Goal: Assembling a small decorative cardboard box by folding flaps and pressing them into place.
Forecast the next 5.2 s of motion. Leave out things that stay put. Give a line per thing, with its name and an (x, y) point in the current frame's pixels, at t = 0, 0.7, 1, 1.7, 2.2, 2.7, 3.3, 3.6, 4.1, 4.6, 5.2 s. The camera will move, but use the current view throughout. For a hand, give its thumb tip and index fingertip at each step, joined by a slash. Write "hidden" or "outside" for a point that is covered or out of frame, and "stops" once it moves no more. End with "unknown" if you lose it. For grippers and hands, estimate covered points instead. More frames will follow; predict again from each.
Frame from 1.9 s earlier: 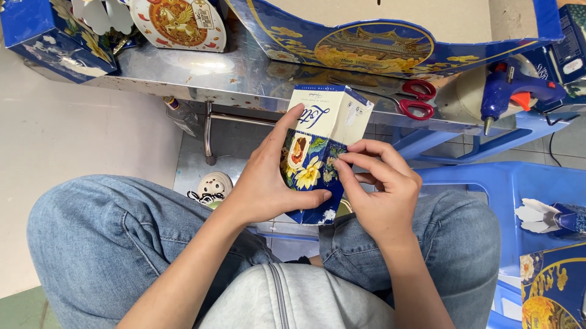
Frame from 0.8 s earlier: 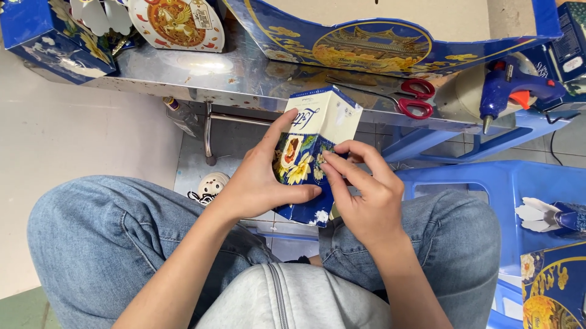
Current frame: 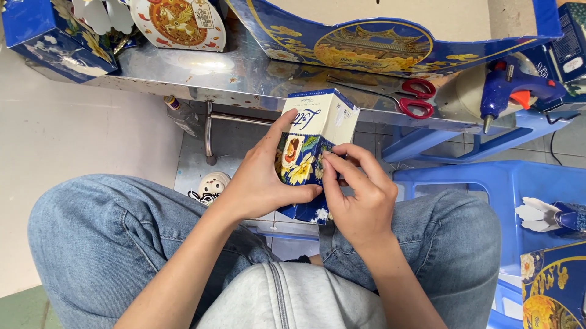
left hand: (316, 191)/(296, 111) (310, 201)/(301, 116) (312, 190)/(300, 112) (311, 193)/(302, 114) (307, 195)/(308, 118) (305, 183)/(306, 113) (313, 189)/(298, 105) (310, 196)/(299, 110) (312, 202)/(307, 116) (312, 196)/(302, 112) (316, 200)/(312, 116)
right hand: (329, 160)/(326, 154) (324, 165)/(326, 161) (329, 161)/(326, 151) (330, 161)/(327, 156) (396, 141)/(392, 139) (390, 144)/(392, 142) (333, 161)/(337, 151) (330, 157)/(331, 154) (347, 162)/(349, 179) (328, 159)/(336, 145) (343, 160)/(354, 181)

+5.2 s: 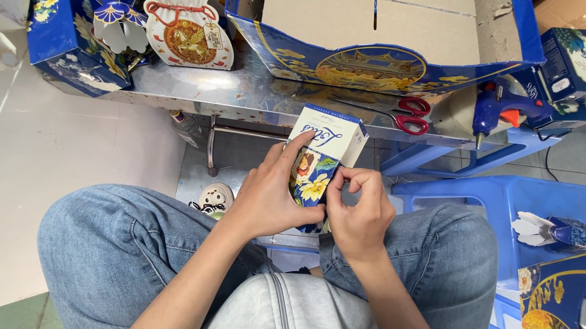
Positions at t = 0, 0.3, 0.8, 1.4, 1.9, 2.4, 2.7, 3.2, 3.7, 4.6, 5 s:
blue and cream floral Lotus box: (324, 164) (324, 171) (319, 162) (312, 160) (303, 171) (296, 190) (291, 199) (288, 196) (286, 194) (286, 184) (289, 185)
left hand: (318, 213)/(315, 132) (310, 215)/(310, 137) (298, 193)/(304, 124) (294, 192)/(297, 119) (289, 201)/(299, 130) (285, 212)/(298, 156) (285, 221)/(298, 170) (273, 212)/(295, 163) (272, 207)/(288, 164) (277, 202)/(281, 158) (279, 204)/(282, 160)
right hand: (344, 174)/(354, 195) (382, 166)/(388, 181) (391, 163)/(399, 166) (335, 203)/(356, 188) (332, 191)/(317, 171) (316, 204)/(312, 186) (302, 214)/(315, 195) (303, 213)/(317, 206) (300, 212)/(322, 207) (305, 205)/(312, 199) (307, 205)/(314, 196)

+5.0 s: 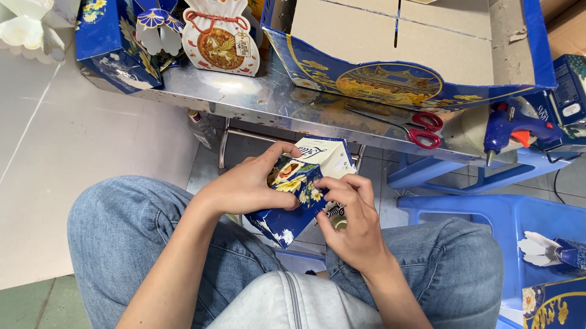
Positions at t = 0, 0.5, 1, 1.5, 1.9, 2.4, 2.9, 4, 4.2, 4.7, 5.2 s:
blue and cream floral Lotus box: (303, 187) (302, 185) (302, 187) (306, 189) (315, 188) (316, 181) (319, 178) (326, 171) stops
left hand: (294, 204)/(298, 163) (291, 203)/(296, 161) (298, 212)/(296, 163) (309, 214)/(301, 164) (319, 214)/(310, 162) (317, 207)/(306, 154) (325, 209)/(307, 157) (325, 200)/(306, 153) (325, 200)/(306, 153) (330, 201)/(309, 157) (326, 198)/(305, 155)
right hand: (319, 208)/(327, 199) (316, 208)/(325, 196) (320, 209)/(323, 205) (318, 193)/(339, 191) (339, 191)/(347, 205) (325, 187)/(346, 191) (333, 184)/(346, 204) (337, 177)/(352, 204) (333, 179)/(349, 206) (339, 173)/(345, 206) (336, 175)/(351, 205)

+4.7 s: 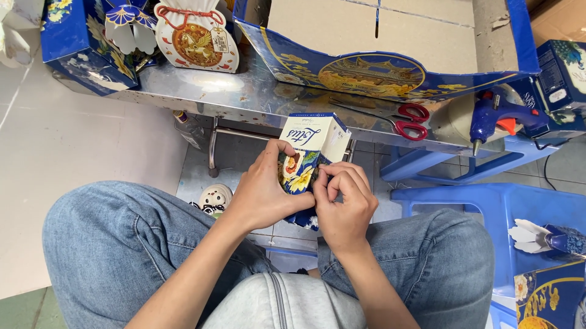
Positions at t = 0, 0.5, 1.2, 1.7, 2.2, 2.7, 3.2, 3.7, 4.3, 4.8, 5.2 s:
blue and cream floral Lotus box: (310, 167) (312, 167) (312, 170) (314, 173) (313, 167) (317, 169) (313, 154) (305, 177) (304, 168) (300, 195) (302, 201)
left hand: (316, 198)/(293, 154) (312, 195)/(290, 153) (318, 199)/(290, 159) (309, 199)/(293, 161) (315, 203)/(295, 151) (316, 205)/(297, 153) (295, 190)/(281, 142) (283, 199)/(288, 153) (288, 198)/(281, 150) (283, 214)/(286, 176) (286, 217)/(289, 181)
right hand: (325, 170)/(332, 203) (321, 171)/(337, 201) (328, 173)/(341, 204) (331, 174)/(348, 201) (324, 175)/(343, 188) (336, 178)/(355, 195) (348, 170)/(373, 187) (345, 179)/(347, 198) (321, 187)/(326, 179) (323, 202)/(337, 210) (325, 206)/(333, 212)

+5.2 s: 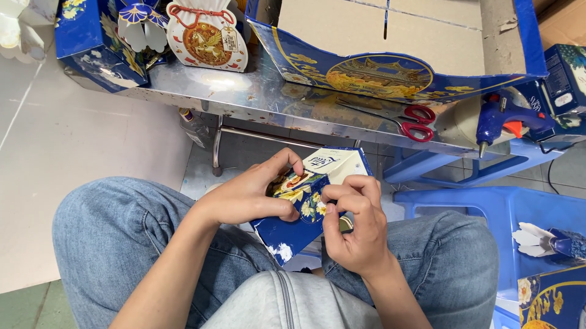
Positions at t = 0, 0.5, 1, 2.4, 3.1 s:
blue and cream floral Lotus box: (309, 200) (314, 200) (319, 198) (318, 191) (321, 188)
left hand: (292, 216)/(296, 180) (306, 217)/(308, 180) (309, 212)/(311, 182) (313, 212)/(304, 175) (315, 213)/(305, 173)
right hand: (332, 205)/(340, 211) (342, 202)/(336, 221) (352, 194)/(348, 218) (349, 194)/(342, 211) (353, 194)/(360, 212)

